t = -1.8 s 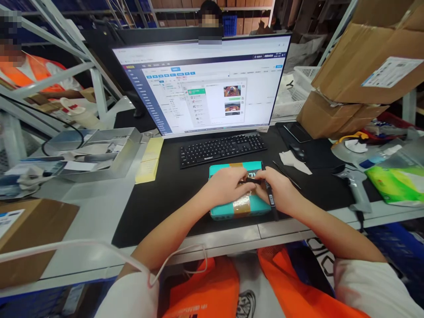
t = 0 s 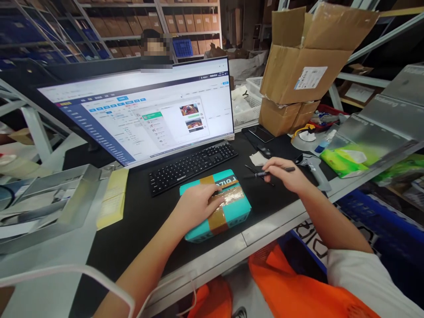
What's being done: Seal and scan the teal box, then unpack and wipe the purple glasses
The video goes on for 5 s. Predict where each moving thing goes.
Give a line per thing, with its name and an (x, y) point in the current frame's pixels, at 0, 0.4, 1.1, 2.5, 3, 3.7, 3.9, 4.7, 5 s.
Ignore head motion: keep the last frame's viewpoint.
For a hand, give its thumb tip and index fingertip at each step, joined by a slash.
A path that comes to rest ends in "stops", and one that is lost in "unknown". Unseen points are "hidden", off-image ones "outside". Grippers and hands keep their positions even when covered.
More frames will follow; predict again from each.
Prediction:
black pen-shaped tool: (272, 172) (285, 173) stops
yellow tape dispenser with clear tape: (305, 139) (305, 139) (305, 139) hidden (296, 135) (275, 155) (276, 155) (220, 175) (219, 170)
left hand: (223, 197)/(220, 192) (222, 193)/(221, 181) (221, 193)/(215, 180) (162, 199)/(161, 191) (201, 145)/(203, 140) (207, 210)/(198, 173) (206, 223)/(195, 183) (207, 216)/(194, 196) (203, 210)/(177, 161)
right hand: (263, 168)/(260, 171) (285, 155)/(281, 151) (302, 118)/(299, 117) unknown

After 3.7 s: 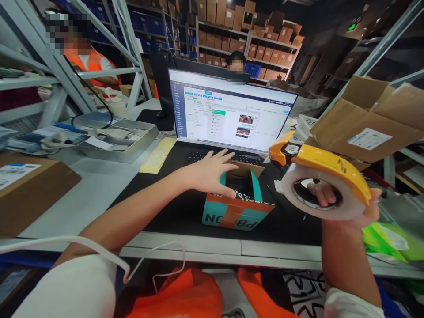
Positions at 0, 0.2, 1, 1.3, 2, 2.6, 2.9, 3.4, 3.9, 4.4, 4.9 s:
teal cardboard box: (237, 200) (237, 198) (236, 202) (237, 201) (234, 200) (232, 206) (231, 208) (235, 209) (237, 210) (236, 211) (239, 208)
yellow tape dispenser with clear tape: (319, 180) (318, 183) (256, 178) (257, 174) (274, 165) (241, 174) (240, 178) (236, 180) (227, 179) (223, 178) (228, 164)
left hand: (236, 198)/(236, 168) (230, 208)/(231, 175) (230, 205)/(223, 184) (228, 198)/(224, 152) (222, 190)/(224, 186) (210, 173)/(219, 177) (214, 177)/(218, 178) (209, 188)/(212, 184) (208, 195)/(211, 191) (211, 194)/(213, 187) (209, 192)/(205, 204)
right hand: (383, 192)/(337, 197) (374, 194)/(334, 199) (284, 172)/(266, 187) (284, 172)/(265, 186) (306, 161)/(284, 180) (267, 162)/(257, 180) (267, 165)/(257, 185) (251, 160)/(248, 174) (235, 157)/(238, 173) (228, 157)/(232, 171) (227, 140)/(231, 147)

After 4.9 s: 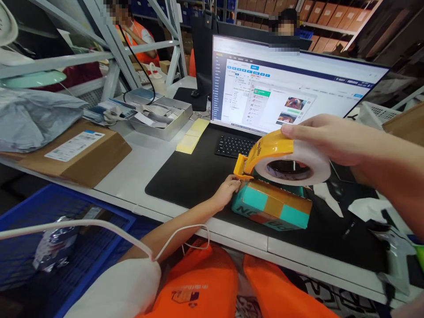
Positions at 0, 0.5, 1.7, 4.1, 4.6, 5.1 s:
teal cardboard box: (272, 203) (274, 204) (288, 200) (270, 194) stops
yellow tape dispenser with clear tape: (285, 159) (275, 163) (293, 161) hidden hidden hidden
left hand: (241, 181)/(235, 192) (239, 177)/(246, 173) (299, 229)/(289, 202) (284, 231)/(286, 206) (285, 232)/(289, 211) (281, 228)/(294, 208)
right hand: (281, 127)/(283, 136) (268, 131)/(276, 140) (278, 130)/(279, 141) unknown

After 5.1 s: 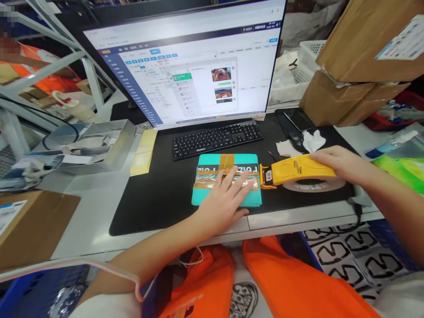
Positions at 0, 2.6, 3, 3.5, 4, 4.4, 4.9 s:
teal cardboard box: (227, 180) (221, 182) (222, 181) (229, 181) (233, 180) stops
yellow tape dispenser with clear tape: hidden hidden (347, 133) (351, 135) (356, 137) stops
left hand: (248, 208)/(252, 184) (241, 173)/(245, 161) (204, 164)/(196, 146) (190, 170)/(198, 157) (193, 170)/(203, 157) stops

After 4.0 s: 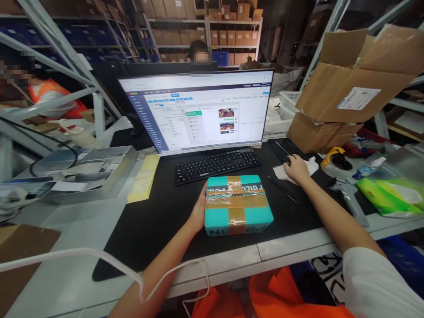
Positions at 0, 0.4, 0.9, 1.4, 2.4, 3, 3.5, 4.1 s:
left hand: (201, 195)/(208, 182) (203, 196)/(209, 182) (203, 196)/(209, 182) (202, 195)/(210, 181) (202, 194)/(211, 180) (203, 195)/(212, 181) (202, 194)/(212, 180) (200, 183)/(199, 178)

